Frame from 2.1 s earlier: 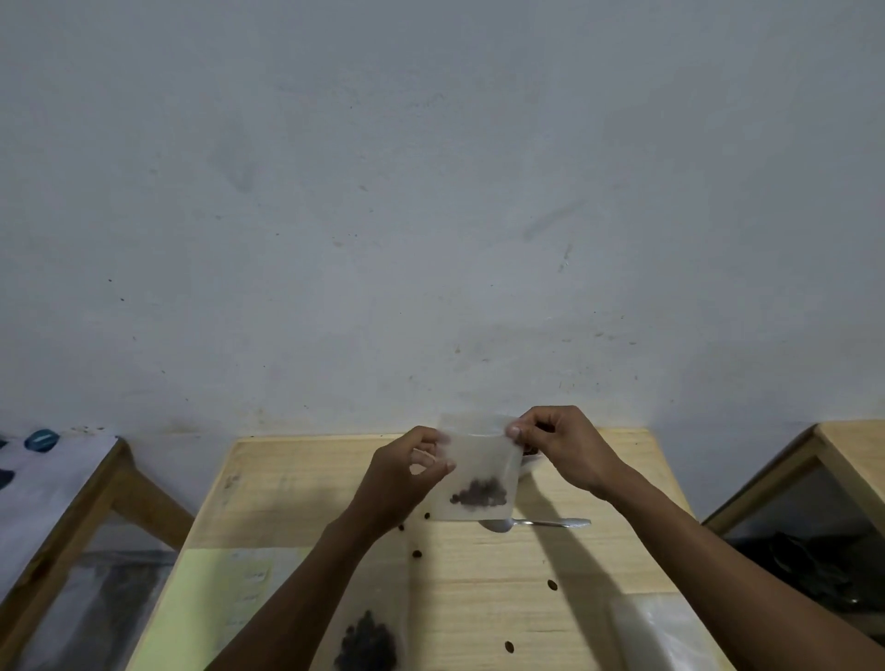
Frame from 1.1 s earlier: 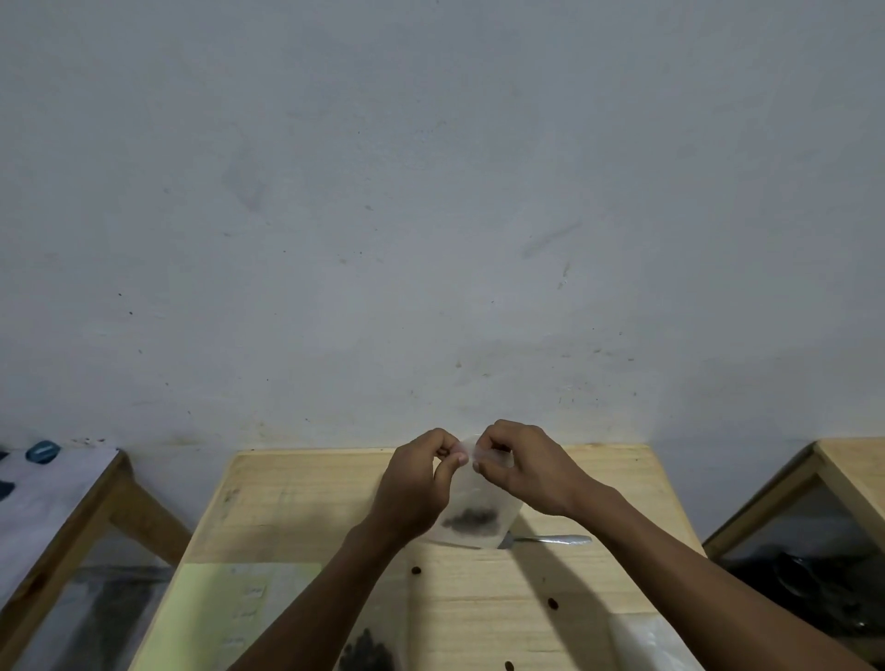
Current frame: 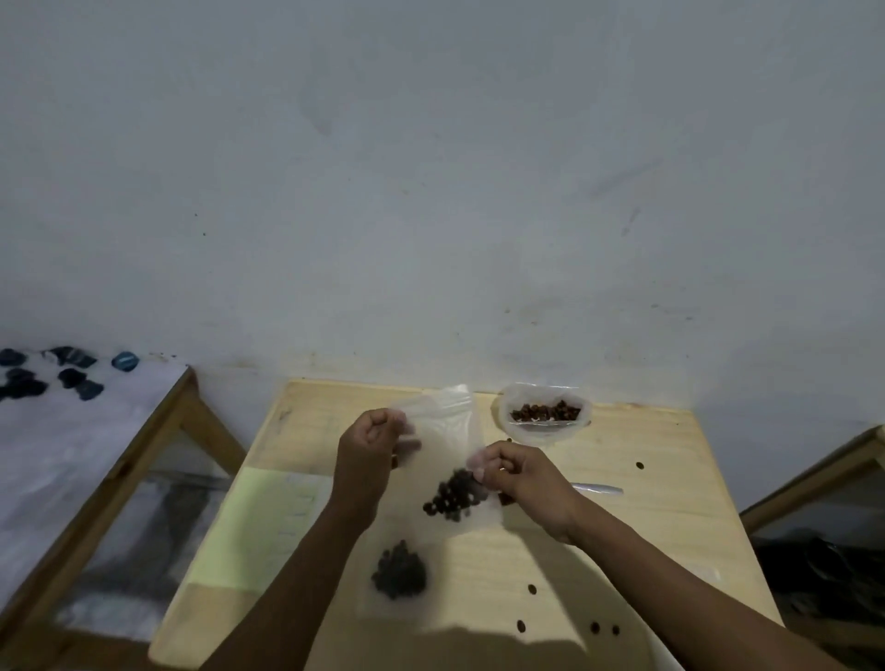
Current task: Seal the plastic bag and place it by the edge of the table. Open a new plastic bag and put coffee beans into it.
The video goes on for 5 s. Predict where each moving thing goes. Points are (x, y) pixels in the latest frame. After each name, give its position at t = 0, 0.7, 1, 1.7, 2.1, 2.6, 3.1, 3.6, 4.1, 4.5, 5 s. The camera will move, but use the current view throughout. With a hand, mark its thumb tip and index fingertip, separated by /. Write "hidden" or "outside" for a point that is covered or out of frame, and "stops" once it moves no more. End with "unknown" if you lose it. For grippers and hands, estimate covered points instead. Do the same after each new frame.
translucent zip bag: (448, 463) (402, 540) (401, 541) (406, 553) stops
translucent zip bag: (687, 605) (687, 605) (687, 605) (687, 605) (709, 633) (621, 446) (566, 402) (557, 393) (555, 401) (555, 416) (556, 416)
left hand: (400, 418)/(406, 422) (389, 571)/(359, 535) (385, 544)/(354, 506) (655, 602)/(639, 592) (665, 596)/(646, 573) (592, 417)/(590, 421) (556, 380)/(553, 388) (549, 368)/(550, 383) (550, 383)/(542, 389) (539, 406)/(535, 421) (541, 425)/(536, 369)
right hand: (474, 471)/(470, 468) (422, 574)/(432, 546) (441, 558)/(456, 537) (707, 612)/(735, 598) (711, 607)/(745, 590) (625, 471)/(615, 444) (563, 403)/(558, 401) (550, 384)/(537, 372) (555, 392)/(535, 403) (563, 407)/(562, 434) (567, 404)/(558, 416)

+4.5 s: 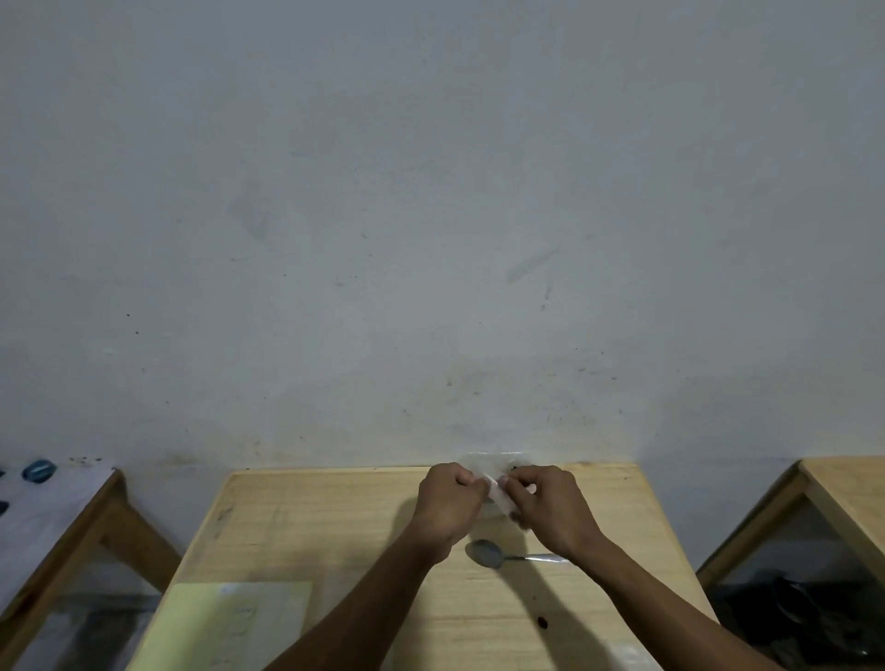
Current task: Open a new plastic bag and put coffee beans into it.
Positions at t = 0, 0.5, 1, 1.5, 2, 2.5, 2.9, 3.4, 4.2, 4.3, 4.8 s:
translucent zip bag: (495, 491) (497, 491) (500, 489) (495, 491) (405, 516) (406, 523) (410, 516) (419, 509) (417, 519) (425, 517) (449, 492)
metal spoon: (516, 558) (516, 558) (516, 558) (516, 558) (511, 556) (513, 564) (505, 517) (533, 453) (516, 478) (520, 471) (514, 466)
left hand: (484, 479)/(482, 496) (487, 501)/(478, 442) (503, 501)/(485, 466) (486, 527)/(470, 482) (405, 539)/(380, 500) (408, 547)/(382, 512) (412, 542)/(386, 507) (421, 538)/(396, 503) (420, 548)/(396, 511) (426, 546)/(404, 507) (446, 522)/(428, 483)
right hand: (507, 479)/(508, 508) (511, 475)/(503, 489) (536, 458)/(520, 453) (524, 469)/(512, 477) (542, 564)/(531, 550) (543, 567)/(538, 566) (544, 527)/(535, 528) (563, 442)/(551, 437) (562, 483)/(546, 476) (570, 474)/(554, 468) (559, 454)/(543, 454)

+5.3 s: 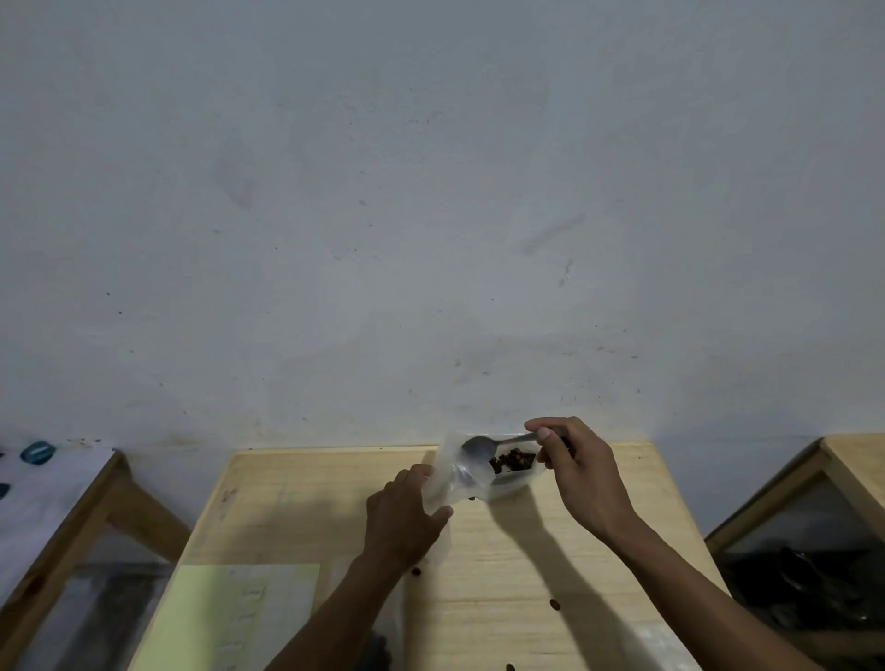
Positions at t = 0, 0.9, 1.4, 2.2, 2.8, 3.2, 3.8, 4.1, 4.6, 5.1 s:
translucent zip bag: (451, 481) (408, 487) (421, 484) (446, 474) (434, 484) (418, 505) (429, 502) (447, 488) (474, 495) (483, 507)
metal spoon: (506, 441) (516, 464) (523, 453) (501, 437) (522, 420) (530, 523) (528, 542) stops
left hand: (451, 504)/(432, 466) (410, 510)/(381, 478) (422, 510)/(396, 475) (448, 498)/(425, 461) (443, 516)/(414, 481) (426, 532)/(398, 499) (437, 529)/(409, 490) (453, 521)/(424, 479) (438, 496)/(439, 469) (446, 490)/(441, 470)
right hand: (546, 430)/(527, 428) (542, 457)/(531, 461) (570, 462)/(556, 454) (535, 415)/(518, 415) (578, 394)/(562, 393) (573, 497)/(562, 503) (575, 530)/(581, 529) (523, 496)/(522, 496) (495, 463)/(495, 483) (508, 476)/(520, 490)

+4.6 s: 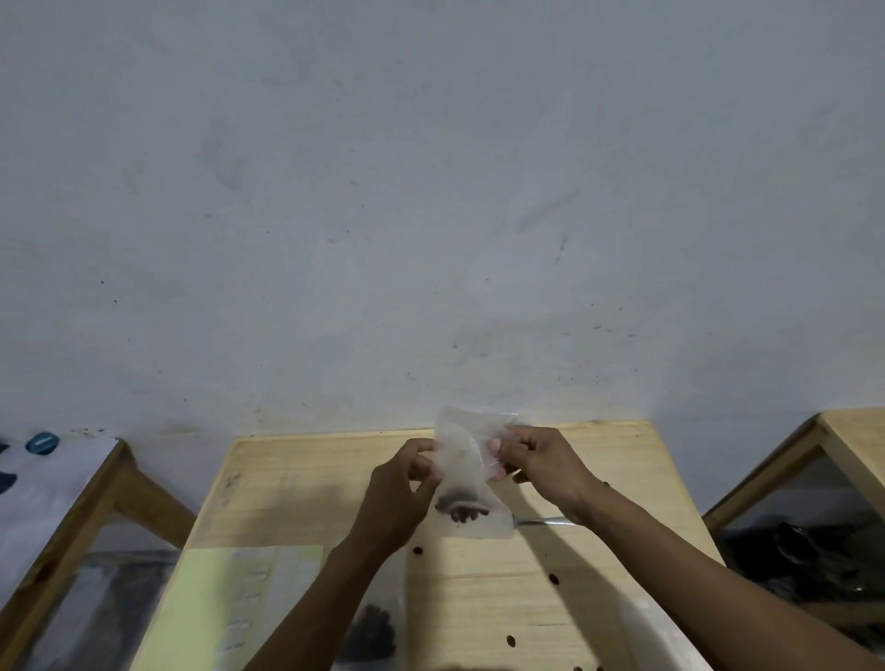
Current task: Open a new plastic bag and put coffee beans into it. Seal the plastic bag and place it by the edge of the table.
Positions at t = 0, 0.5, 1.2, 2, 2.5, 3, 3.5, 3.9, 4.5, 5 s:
translucent zip bag: (472, 473) (483, 485) (478, 485) (457, 497) (421, 494) (372, 586) (346, 622) (366, 597) stops
translucent zip bag: hidden hidden hidden hidden hidden hidden (672, 669) (672, 669) (672, 669) (700, 670)
left hand: (436, 475)/(437, 449) (444, 469)/(439, 450) (458, 450)/(457, 455) (421, 451)/(419, 458) (384, 435)/(389, 442) (369, 585)/(352, 544) (352, 625)/(340, 598) (341, 599)/(314, 580) (572, 583)/(568, 568) (652, 621)/(637, 595)
right hand: (492, 442)/(493, 461) (505, 454)/(517, 467) (473, 454)/(475, 456) (463, 455)/(494, 458) (444, 467)/(455, 472) (414, 549)/(423, 527) (390, 624)/(406, 581) (391, 605)/(407, 597) (668, 607)/(687, 574) (694, 646)/(717, 619)

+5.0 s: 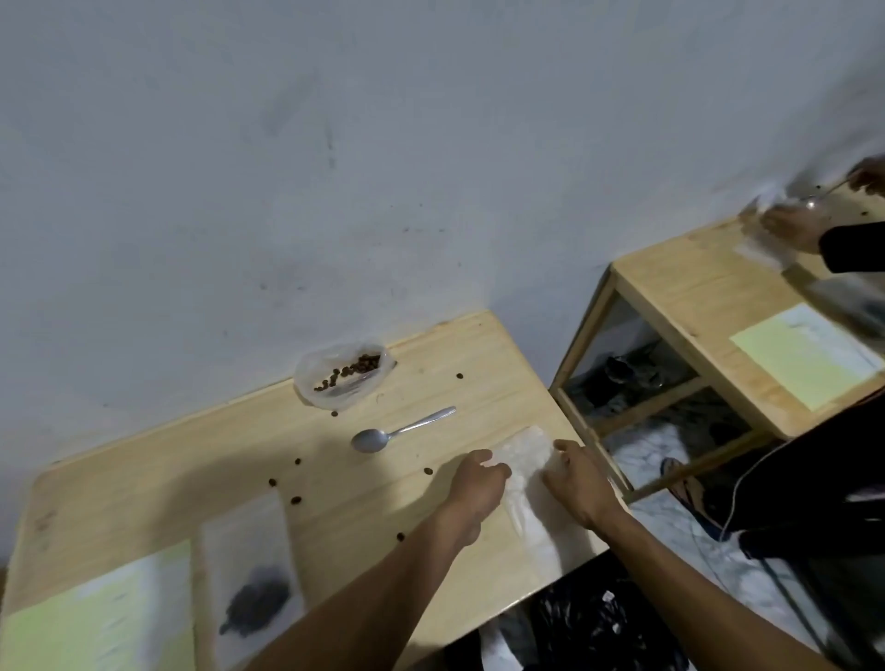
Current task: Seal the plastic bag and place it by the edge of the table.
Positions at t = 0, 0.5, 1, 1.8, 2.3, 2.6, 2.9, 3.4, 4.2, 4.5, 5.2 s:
translucent zip bag: (536, 491) (444, 406) (314, 397) (282, 374) (311, 381) (311, 385) (301, 393) (312, 393) (312, 378) (308, 379) (228, 431)
left hand: (504, 470)/(494, 455) (427, 378)/(438, 381) (325, 364)/(336, 363) (310, 346)/(315, 355) (317, 372)/(324, 384) (304, 387)/(311, 399) (319, 396)/(287, 350) (330, 396)/(318, 381) (342, 417)/(312, 380) (337, 413)/(307, 389) (261, 450)/(223, 437)
right hand: (541, 474)/(556, 448) (461, 398)/(449, 390) (346, 383)/(339, 375) (308, 353)/(295, 350) (348, 360)/(344, 379) (354, 351)/(353, 373) (348, 370)/(345, 389) (355, 356)/(342, 353) (358, 337)/(350, 343) (347, 343)/(340, 355) (415, 430)/(416, 432)

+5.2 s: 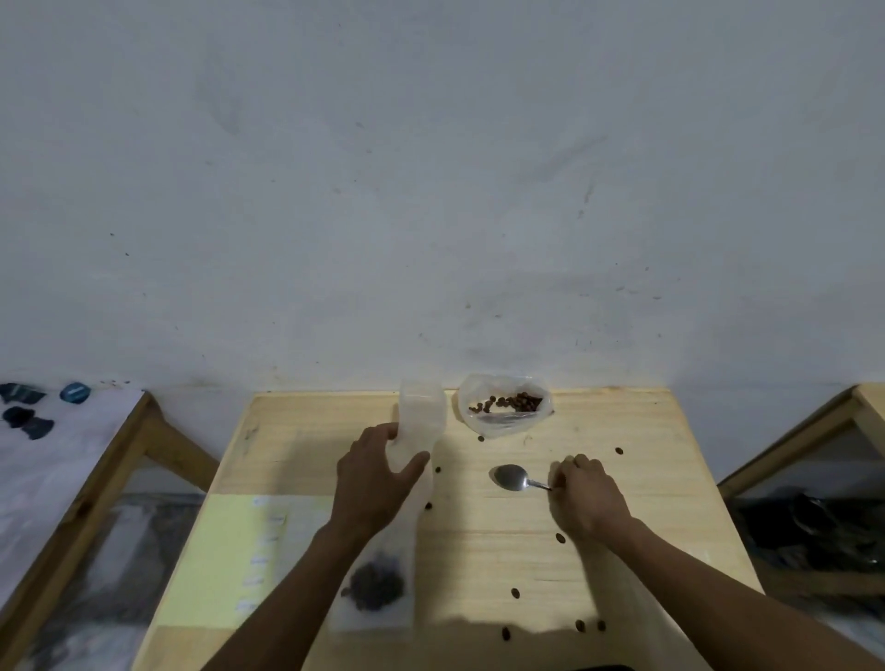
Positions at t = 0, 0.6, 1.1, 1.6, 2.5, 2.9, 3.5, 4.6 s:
translucent zip bag: (419, 429) (458, 443) (509, 456) (516, 468) (514, 477) (498, 444) (480, 426) (476, 413)
metal spoon: (531, 483) (550, 395) (549, 423) (554, 416) (555, 425) (558, 414) (551, 417) (547, 356)
left hand: (425, 451)/(397, 426) (460, 464)/(444, 432) (495, 481)/(492, 447) (495, 490)/(498, 451) (493, 496)/(496, 459) (487, 469)/(479, 435) (469, 453)/(452, 422) (468, 443)/(450, 413)
right hand: (558, 489)/(557, 491) (583, 398)/(572, 388) (570, 429)/(557, 430) (576, 425)/(560, 422) (572, 425)/(560, 428) (601, 410)/(578, 414) (597, 410)/(574, 415) (577, 354)/(556, 352)

